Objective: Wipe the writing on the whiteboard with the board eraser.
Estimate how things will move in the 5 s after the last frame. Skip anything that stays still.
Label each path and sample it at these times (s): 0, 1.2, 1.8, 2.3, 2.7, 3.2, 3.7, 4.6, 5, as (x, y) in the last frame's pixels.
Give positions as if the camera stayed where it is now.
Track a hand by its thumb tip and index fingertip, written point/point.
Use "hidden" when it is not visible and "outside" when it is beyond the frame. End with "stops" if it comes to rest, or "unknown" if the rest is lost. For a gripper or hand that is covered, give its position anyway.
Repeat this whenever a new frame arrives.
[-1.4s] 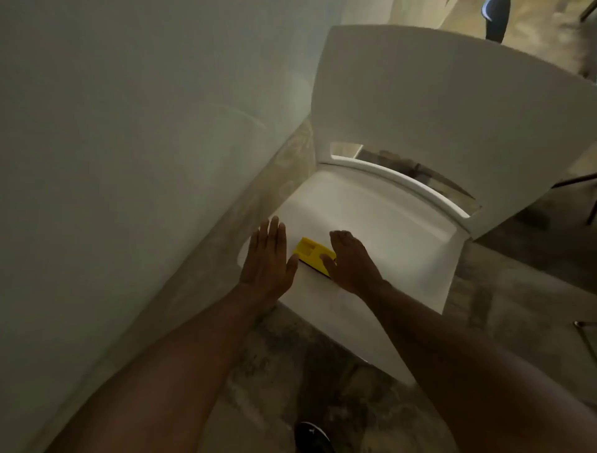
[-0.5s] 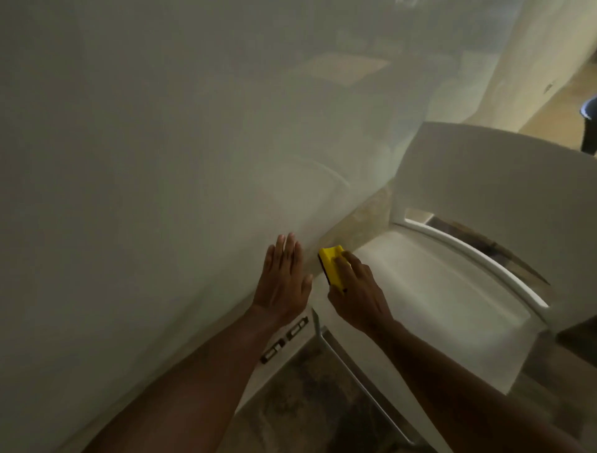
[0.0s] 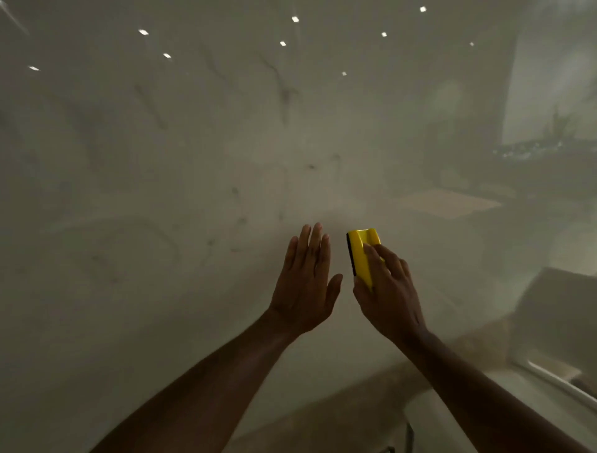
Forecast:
yellow board eraser: (367, 259) outside outside outside outside outside outside outside outside
left hand: (339, 273)/(323, 235) outside outside outside outside outside outside outside outside
right hand: (355, 281)/(367, 245) outside outside outside outside outside outside outside outside

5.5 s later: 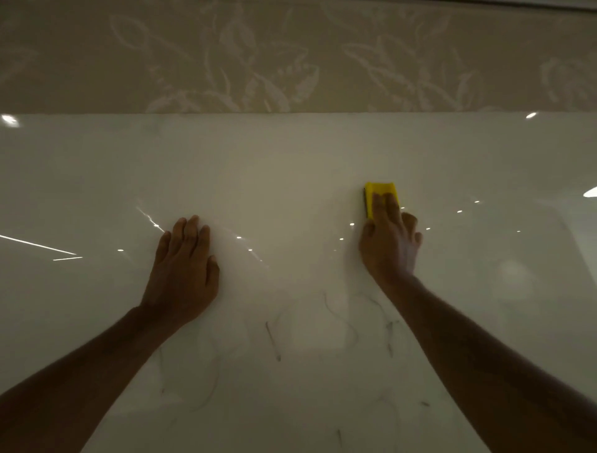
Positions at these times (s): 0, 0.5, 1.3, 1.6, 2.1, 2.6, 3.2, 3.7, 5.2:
yellow board eraser: (382, 205) (425, 244) (169, 413) (268, 295) (220, 305) (119, 318) outside (178, 450) outside
left hand: (211, 259)/(201, 238) (215, 267)/(203, 244) (75, 306)/(78, 275) (3, 352)/(17, 314) (5, 363)/(17, 320) outside/(10, 331) outside/(3, 349) outside/(3, 416) (143, 428)/(136, 379)
right hand: (371, 225)/(377, 193) (407, 261)/(424, 231) (189, 451)/(146, 430) (254, 325)/(262, 286) (206, 339)/(213, 300) (116, 360)/(100, 319) outside outside outside

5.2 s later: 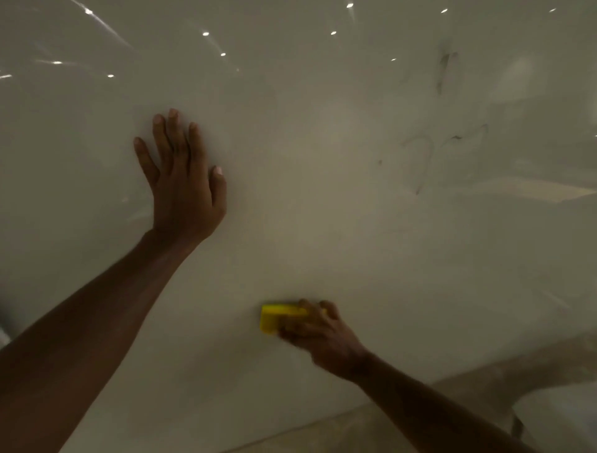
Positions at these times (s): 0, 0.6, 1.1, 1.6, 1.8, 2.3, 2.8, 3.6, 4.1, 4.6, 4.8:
yellow board eraser: (289, 319) (226, 339) (273, 321) (314, 277) (215, 329) (397, 259) (357, 253) (497, 192) (496, 146) (508, 132) (451, 158)
left hand: (211, 165)/(186, 125) (153, 217)/(131, 178) (123, 231)/(99, 194) (129, 228)/(103, 190) (157, 223)/(133, 186) (235, 184)/(214, 143) (281, 159)/(259, 118) (333, 143)/(318, 101) (338, 137)/(321, 95) stops
right hand: (309, 334)/(279, 328) (243, 367)/(213, 344) (270, 351)/(262, 323) (300, 302)/(312, 273) (234, 350)/(202, 332) (379, 279)/(401, 254) (352, 291)/(351, 255) (477, 213)/(500, 188) (480, 177)/(500, 141) (485, 162)/(510, 125) (438, 197)/(451, 156)

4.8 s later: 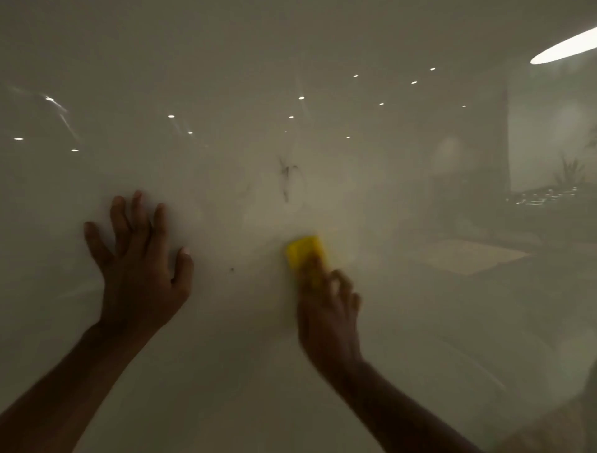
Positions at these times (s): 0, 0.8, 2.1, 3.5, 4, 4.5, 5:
yellow board eraser: (309, 262) (278, 234) (209, 260) (345, 190) (358, 152) (371, 112) (271, 54)
left hand: (176, 249)/(153, 208) (146, 248)/(127, 210) (113, 212)/(86, 176) (135, 221)/(115, 177) unknown
right hand: (304, 303)/(305, 262) (281, 275)/(270, 237) (236, 286)/(194, 269) (321, 209)/(358, 181) unknown

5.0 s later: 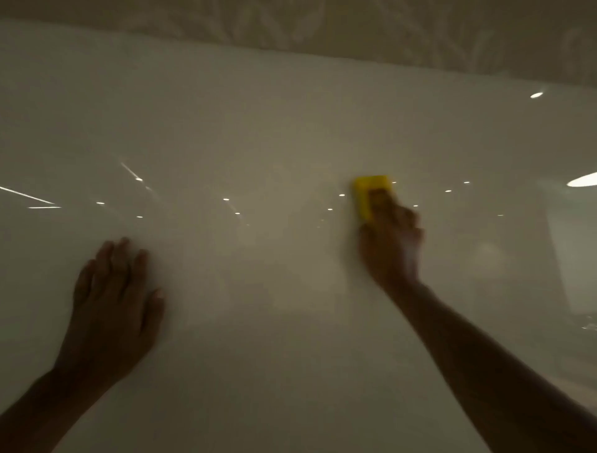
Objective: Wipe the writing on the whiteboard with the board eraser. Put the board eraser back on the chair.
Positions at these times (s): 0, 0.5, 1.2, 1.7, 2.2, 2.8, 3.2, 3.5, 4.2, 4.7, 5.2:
yellow board eraser: (375, 199) (165, 163) (166, 73) (34, 219) (170, 331) (367, 433) outside outside outside outside outside
left hand: (156, 293)/(139, 258) outside outside outside outside (53, 362)/(46, 315) (38, 370)/(40, 323) (27, 394)/(30, 345) (118, 398)/(110, 350) outside/(314, 412) outside
right hand: (368, 224)/(374, 187) (170, 200)/(149, 153) (157, 104)/(156, 62) (63, 255)/(11, 224) (156, 382)/(156, 331) outside/(369, 421) outside outside outside outside outside

